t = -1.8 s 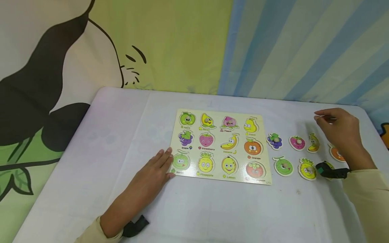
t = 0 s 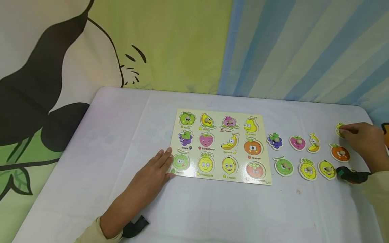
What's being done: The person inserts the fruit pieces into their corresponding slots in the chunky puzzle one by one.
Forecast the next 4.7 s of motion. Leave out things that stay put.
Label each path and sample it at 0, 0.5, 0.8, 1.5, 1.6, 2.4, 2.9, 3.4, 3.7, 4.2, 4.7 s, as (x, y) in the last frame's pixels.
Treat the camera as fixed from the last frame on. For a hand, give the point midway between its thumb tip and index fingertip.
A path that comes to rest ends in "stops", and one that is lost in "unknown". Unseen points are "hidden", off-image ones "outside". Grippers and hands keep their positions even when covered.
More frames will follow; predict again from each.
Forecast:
yellow pear puzzle piece: (342, 130) (340, 129) (333, 123) (313, 119) (310, 118) (275, 118) (259, 121) (251, 124) stops
right hand: (345, 133) (344, 131) (333, 125) (312, 120) (308, 119) (274, 119) (257, 120) (249, 123) stops

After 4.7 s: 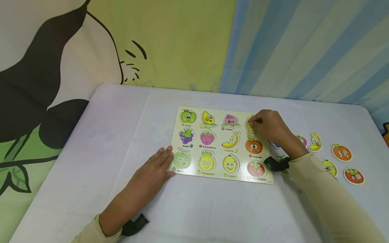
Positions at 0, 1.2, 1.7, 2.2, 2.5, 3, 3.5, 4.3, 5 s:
right hand: (250, 124) (253, 124) (264, 124) (281, 124) (287, 128) (288, 130) (283, 135) (275, 140) (276, 137)

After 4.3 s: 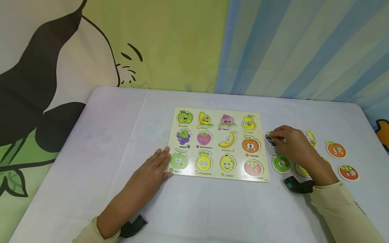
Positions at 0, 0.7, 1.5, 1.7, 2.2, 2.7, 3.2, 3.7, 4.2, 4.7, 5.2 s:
purple grape puzzle piece: (272, 138) (271, 136) (250, 132) (244, 132) (234, 128) (222, 127) (204, 129) (185, 133) (182, 138) stops
right hand: (270, 139) (272, 136) (250, 134) (244, 133) (234, 131) (221, 129) (201, 130) (183, 132) (179, 136) stops

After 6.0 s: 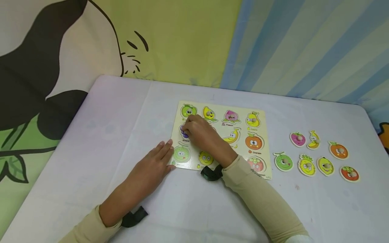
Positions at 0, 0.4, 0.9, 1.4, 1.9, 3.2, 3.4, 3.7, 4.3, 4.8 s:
right hand: (182, 130) (182, 129) (189, 121) (201, 117) (222, 113) (288, 118) (295, 122) (302, 130) (298, 137) (295, 137)

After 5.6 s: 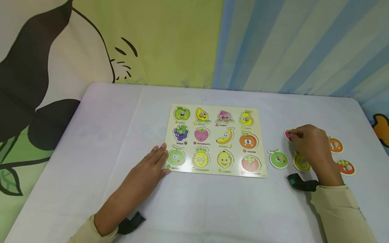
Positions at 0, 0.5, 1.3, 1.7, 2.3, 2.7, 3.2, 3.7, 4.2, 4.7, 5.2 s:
pink strawberry puzzle piece: (291, 135) (289, 134) (284, 127) (268, 123) (242, 117) (219, 122) (203, 131) (200, 134) stops
right hand: (291, 135) (290, 134) (283, 126) (267, 121) (241, 117) (216, 122) (200, 129) (198, 133) stops

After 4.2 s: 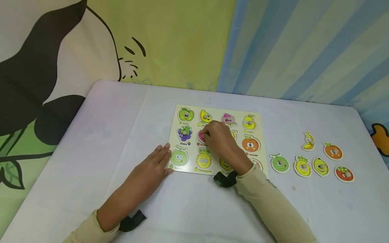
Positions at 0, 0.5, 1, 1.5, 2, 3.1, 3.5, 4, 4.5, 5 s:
right hand: (201, 134) (201, 135) (200, 135) (200, 134) (204, 130) (252, 123) (284, 124) (312, 135) (313, 140) (310, 140)

